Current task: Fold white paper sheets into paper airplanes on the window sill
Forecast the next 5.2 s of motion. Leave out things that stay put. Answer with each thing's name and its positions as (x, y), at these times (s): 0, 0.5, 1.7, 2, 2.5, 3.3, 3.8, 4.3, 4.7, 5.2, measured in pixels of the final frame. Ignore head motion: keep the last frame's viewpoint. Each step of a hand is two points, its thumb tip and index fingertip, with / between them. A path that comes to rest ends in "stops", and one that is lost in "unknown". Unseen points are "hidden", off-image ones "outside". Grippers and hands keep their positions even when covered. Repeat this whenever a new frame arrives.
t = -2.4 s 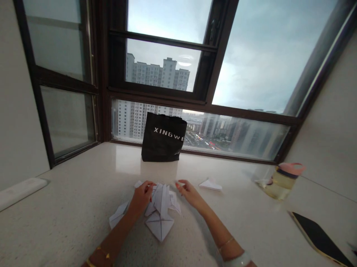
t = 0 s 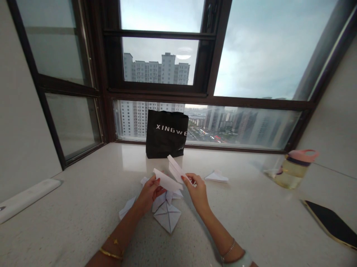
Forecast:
white paper airplane: (167, 181) (169, 183) (170, 192) (176, 174) (177, 177) (176, 186) (175, 191) (179, 193) (201, 213) (222, 193)
white paper airplane: (176, 170) (172, 184) hidden hidden hidden hidden hidden hidden hidden hidden
white paper airplane: (158, 201) (158, 201) (158, 201) (158, 201) (159, 182) (172, 186) hidden hidden hidden hidden
left hand: (163, 181)/(164, 176) (164, 180)/(167, 175) (165, 190)/(162, 195) (152, 176)/(155, 175) (157, 184)/(155, 178) (165, 185)/(168, 186) (169, 191)/(172, 190) (175, 196)/(177, 193) (196, 210)/(190, 209) (179, 193)/(177, 195)
right hand: (182, 179)/(181, 179) (176, 185)/(175, 185) (174, 191)/(172, 192) (185, 178)/(183, 181) (185, 180)/(183, 183) (177, 190)/(174, 191) (178, 189)/(175, 190) (183, 193)/(181, 194) (206, 208)/(205, 214) (229, 193)/(232, 196)

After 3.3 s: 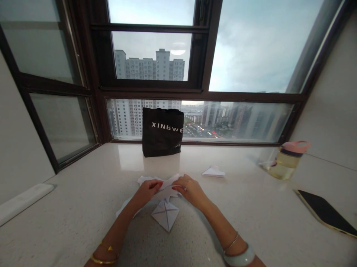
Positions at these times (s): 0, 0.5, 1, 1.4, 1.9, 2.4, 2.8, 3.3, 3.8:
white paper airplane: (172, 183) (171, 189) (175, 190) (198, 209) (218, 188) (216, 179) (216, 176) stops
white folded paper square: hidden hidden hidden hidden hidden hidden hidden (166, 190) (168, 178)
left hand: (162, 183)/(165, 184) (166, 189)/(169, 188) (172, 193)/(175, 190) (193, 206)/(188, 205) (176, 190)/(175, 192) (170, 186)/(169, 190) (154, 175)/(154, 179) (153, 179)/(155, 180) (156, 172)/(161, 179)
right hand: (174, 187)/(171, 188) (175, 186)/(172, 187) (180, 190)/(178, 191) (203, 203)/(202, 209) (225, 187)/(228, 190) (223, 180)/(226, 174) (222, 175)/(223, 170) (171, 188)/(175, 185) (176, 175)/(178, 175)

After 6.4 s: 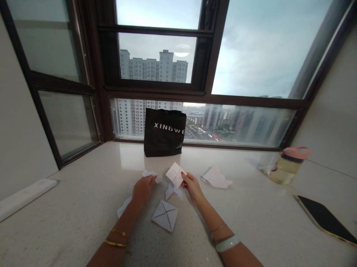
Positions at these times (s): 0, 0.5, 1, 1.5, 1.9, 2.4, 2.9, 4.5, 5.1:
white folded paper square: (176, 174) (172, 176) (173, 177) (175, 176) (169, 182) (169, 183) (169, 184) (170, 172) (182, 171)
white folded paper square: (157, 178) (164, 186) (168, 187) (164, 179) (163, 180) (164, 180) hidden hidden hidden
white paper square with X folds: (165, 215) (165, 215) (165, 215) (165, 215) (165, 215) (165, 215) (165, 215) (159, 174) (163, 173)
left hand: (155, 177)/(155, 184) (161, 174)/(163, 177) (166, 185)/(168, 171) (168, 185)/(169, 173) (168, 185)/(169, 176) (170, 184)/(171, 177) (166, 176)/(171, 177) (155, 174)/(157, 169) (163, 175)/(163, 167)
right hand: (182, 173)/(182, 180) (179, 174)/(178, 178) (179, 174)/(180, 181) (181, 173)/(180, 178) (175, 177)/(177, 184) (175, 177)/(177, 183) (174, 179)/(179, 186) (181, 174)/(175, 171) (184, 174)/(183, 168)

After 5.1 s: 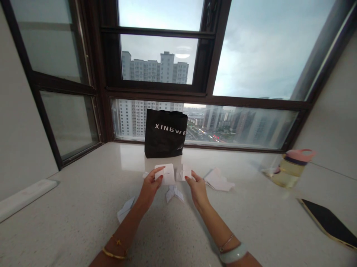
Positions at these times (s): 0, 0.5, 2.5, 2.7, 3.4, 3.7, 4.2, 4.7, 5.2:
white folded paper square: (184, 173) (173, 179) hidden hidden hidden hidden hidden hidden hidden
white paper square with X folds: (165, 174) (168, 176) (226, 200) (225, 196) (228, 199) stops
white origami butterfly: (174, 193) (174, 193) (174, 193) (174, 193) (170, 192) (172, 192) (173, 192) (180, 179) (173, 177)
white origami butterfly: (146, 175) (146, 175) (146, 175) (146, 175) (148, 178) (151, 180) (155, 183) (168, 180) (166, 178)
left hand: (164, 177)/(164, 168) (166, 179)/(167, 170) (153, 175)/(156, 171) (128, 172)/(132, 164) (142, 182)/(141, 176) unknown
right hand: (185, 176)/(184, 169) (175, 180)/(173, 175) (231, 199)/(237, 206) (230, 199)/(235, 197) (174, 196)/(176, 188) (175, 198)/(175, 188) (172, 194)/(174, 179) (184, 182)/(179, 176) (174, 188)/(168, 176)

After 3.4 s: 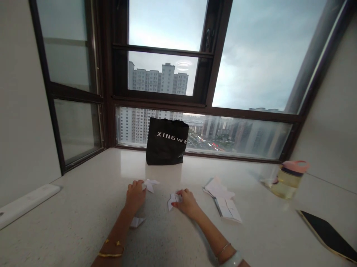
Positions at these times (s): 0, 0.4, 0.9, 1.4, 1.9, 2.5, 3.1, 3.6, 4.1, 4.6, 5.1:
white origami butterfly: (173, 200) (175, 200) (176, 199) (184, 186) (178, 184) (177, 184) (179, 190) (190, 183) (178, 188) stops
white origami butterfly: (150, 185) (153, 187) (157, 190) (171, 188) (169, 186) (169, 184) (171, 189) (168, 183) (172, 185) hidden hidden
right hand: (175, 205)/(177, 196) (176, 206)/(177, 197) (174, 203)/(175, 187) (186, 190)/(181, 184) (176, 196)/(170, 183) (176, 198)/(170, 183) (178, 189)/(179, 190) (194, 183)/(193, 184) (181, 188)/(180, 187) (178, 189)/(177, 189) (177, 191)/(176, 190)

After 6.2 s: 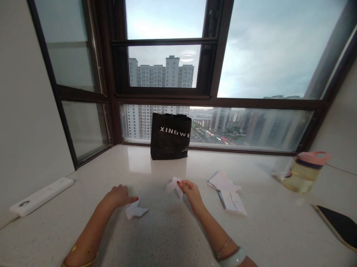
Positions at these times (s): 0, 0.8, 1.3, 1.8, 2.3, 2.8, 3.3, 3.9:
white origami butterfly: (175, 186) (171, 193) (170, 192) (171, 190) (174, 184) (174, 189) (178, 189) (242, 231)
white origami butterfly: (134, 210) (168, 179) (168, 187) (170, 188) hidden hidden hidden hidden
left hand: (139, 198)/(131, 199) (168, 180)/(167, 175) (171, 181)/(174, 183) (167, 177)/(176, 179) (176, 190)/(174, 176) (176, 187)/(179, 191) (177, 184)/(179, 195) (172, 182)/(175, 195)
right hand: (178, 183)/(178, 186) (172, 189)/(173, 191) (174, 187)/(173, 189) (175, 186)/(175, 187) (175, 186)/(176, 180) (176, 185)/(177, 186) (179, 183)/(180, 186) (245, 223)/(250, 232)

